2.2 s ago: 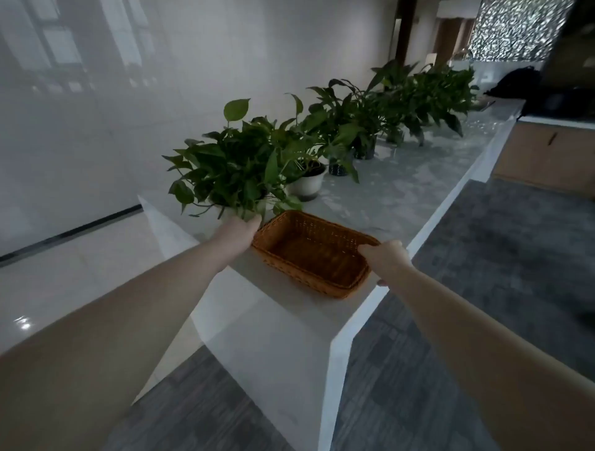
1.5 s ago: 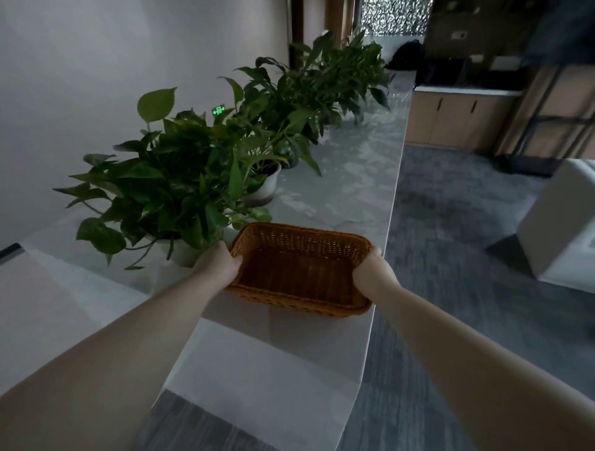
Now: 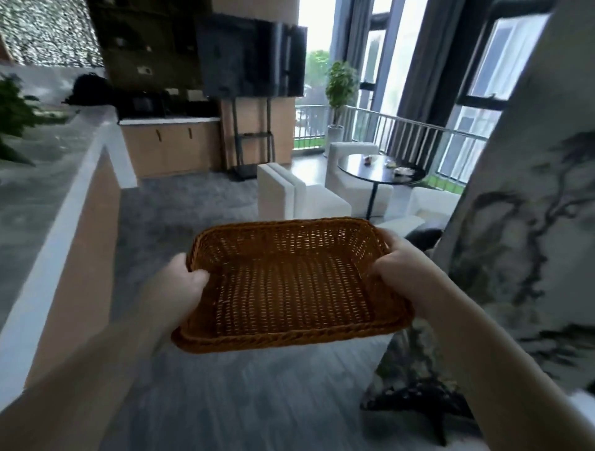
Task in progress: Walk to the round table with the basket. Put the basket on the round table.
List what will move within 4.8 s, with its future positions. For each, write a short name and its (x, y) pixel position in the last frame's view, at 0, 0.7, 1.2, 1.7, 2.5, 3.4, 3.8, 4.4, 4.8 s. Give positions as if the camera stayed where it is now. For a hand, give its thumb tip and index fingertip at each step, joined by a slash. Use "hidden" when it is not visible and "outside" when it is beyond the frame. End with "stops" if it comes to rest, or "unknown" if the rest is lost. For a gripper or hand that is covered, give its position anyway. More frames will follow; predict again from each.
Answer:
brown wicker basket: (292, 285) (326, 186) (351, 158) (357, 140) (373, 133) (379, 136) (373, 161) (367, 176) (364, 180)
left hand: (211, 271)/(205, 270) (284, 164)/(283, 160) (317, 141)/(318, 139) (331, 126)/(330, 124) (353, 123)/(357, 120) (364, 124)/(367, 122) (361, 147)/(362, 148) (357, 162)/(358, 161) (355, 166)/(356, 165)
right hand: (370, 271)/(360, 233) (369, 183)/(364, 165) (382, 150)/(383, 145) (382, 134)/(384, 128) (393, 127)/(395, 123) (395, 130)/(397, 125) (388, 149)/(393, 148) (384, 165)/(388, 165) (381, 170)/(386, 171)

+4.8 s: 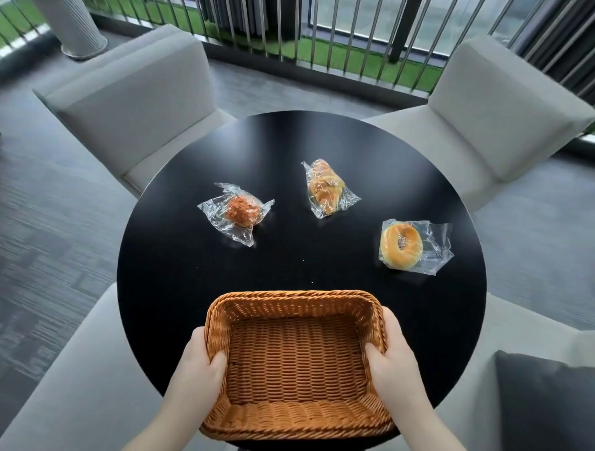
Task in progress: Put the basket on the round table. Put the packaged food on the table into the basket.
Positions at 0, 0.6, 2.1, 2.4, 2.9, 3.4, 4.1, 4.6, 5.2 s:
brown wicker basket: (297, 363) (300, 346) stops
wrapped reddish round bun: (241, 211) (241, 211) (301, 214) (293, 228) (300, 239) (303, 246) (288, 241) (298, 228) (284, 235)
wrapped croissant: (326, 187) (326, 187) (320, 194) (321, 202) (325, 206) (317, 208) (299, 200) (306, 188) (293, 182)
wrapped bagel: (402, 246) (402, 246) (402, 246) (402, 246) (355, 255) (339, 237) (333, 247) (328, 245) (329, 264)
left hand: (221, 341)/(222, 334) (160, 212)/(161, 216) (314, 197)/(303, 194) (291, 191)/(272, 191) (319, 200)/(316, 187) (313, 209)/(305, 196) (303, 237)/(277, 196) (323, 223)/(304, 187) (319, 244)/(295, 179)
right hand: (365, 334)/(373, 303) (424, 242)/(455, 229) (311, 205)/(321, 183) (348, 201)/(360, 181) (333, 253)/(371, 219) (303, 248)/(328, 208) (321, 203)/(333, 190) (312, 208)/(323, 192) (309, 220)/(325, 183)

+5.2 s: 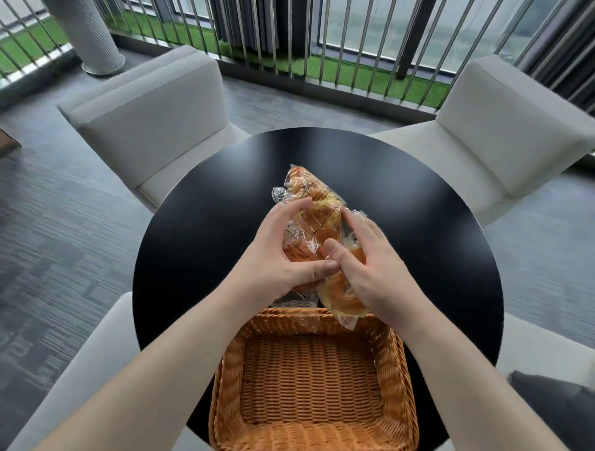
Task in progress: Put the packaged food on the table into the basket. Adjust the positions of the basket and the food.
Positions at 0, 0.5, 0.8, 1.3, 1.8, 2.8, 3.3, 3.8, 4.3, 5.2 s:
brown wicker basket: (312, 379) (312, 379) (312, 379) (312, 379) (312, 379) (317, 334) (321, 277) (317, 235) (315, 228) (319, 233)
wrapped reddish round bun: (301, 253) (290, 348) (308, 408) (301, 411) (282, 394) (280, 355) (289, 289) (293, 242) (294, 237) (293, 233)
wrapped croissant: (314, 203) (307, 298) (324, 374) (313, 383) (299, 348) (300, 306) (308, 246) (309, 202) (308, 195) (314, 195)
wrapped bagel: (346, 282) (346, 393) outside outside (337, 413) (348, 365) (349, 296) (347, 244) (348, 233) (347, 242)
left hand: (338, 263)/(314, 198) (337, 368)/(309, 278) (355, 443)/(322, 340) (341, 431)/(310, 344) (316, 392)/(297, 349) (236, 314)/(231, 329) (244, 271)/(239, 261) (248, 228)/(246, 227) (247, 226)/(239, 222) (252, 205)/(249, 208)
right hand: (327, 239)/(343, 202) (321, 330)/(342, 278) (339, 399)/(354, 333) (326, 394)/(341, 337) (317, 370)/(329, 333) (393, 338)/(394, 352) (390, 273)/(391, 284) (381, 222)/(382, 231) (379, 209)/(381, 219) (382, 227)/(383, 237)

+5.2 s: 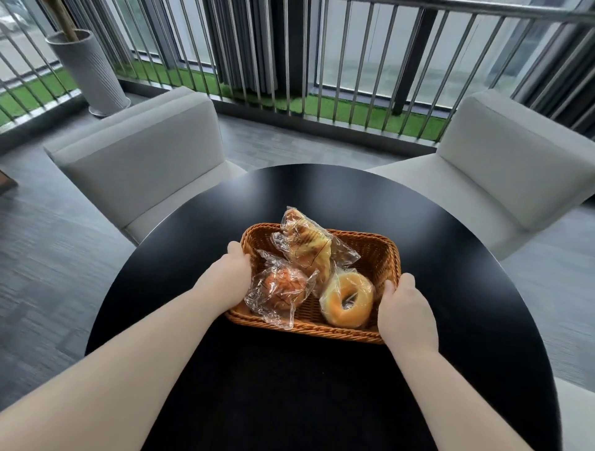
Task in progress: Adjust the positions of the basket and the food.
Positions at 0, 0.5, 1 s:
left hand: (236, 255)/(233, 257) (231, 275)/(227, 267) (241, 284)/(240, 289)
right hand: (391, 281)/(393, 293) (386, 265)/(390, 275) (386, 265)/(389, 275)

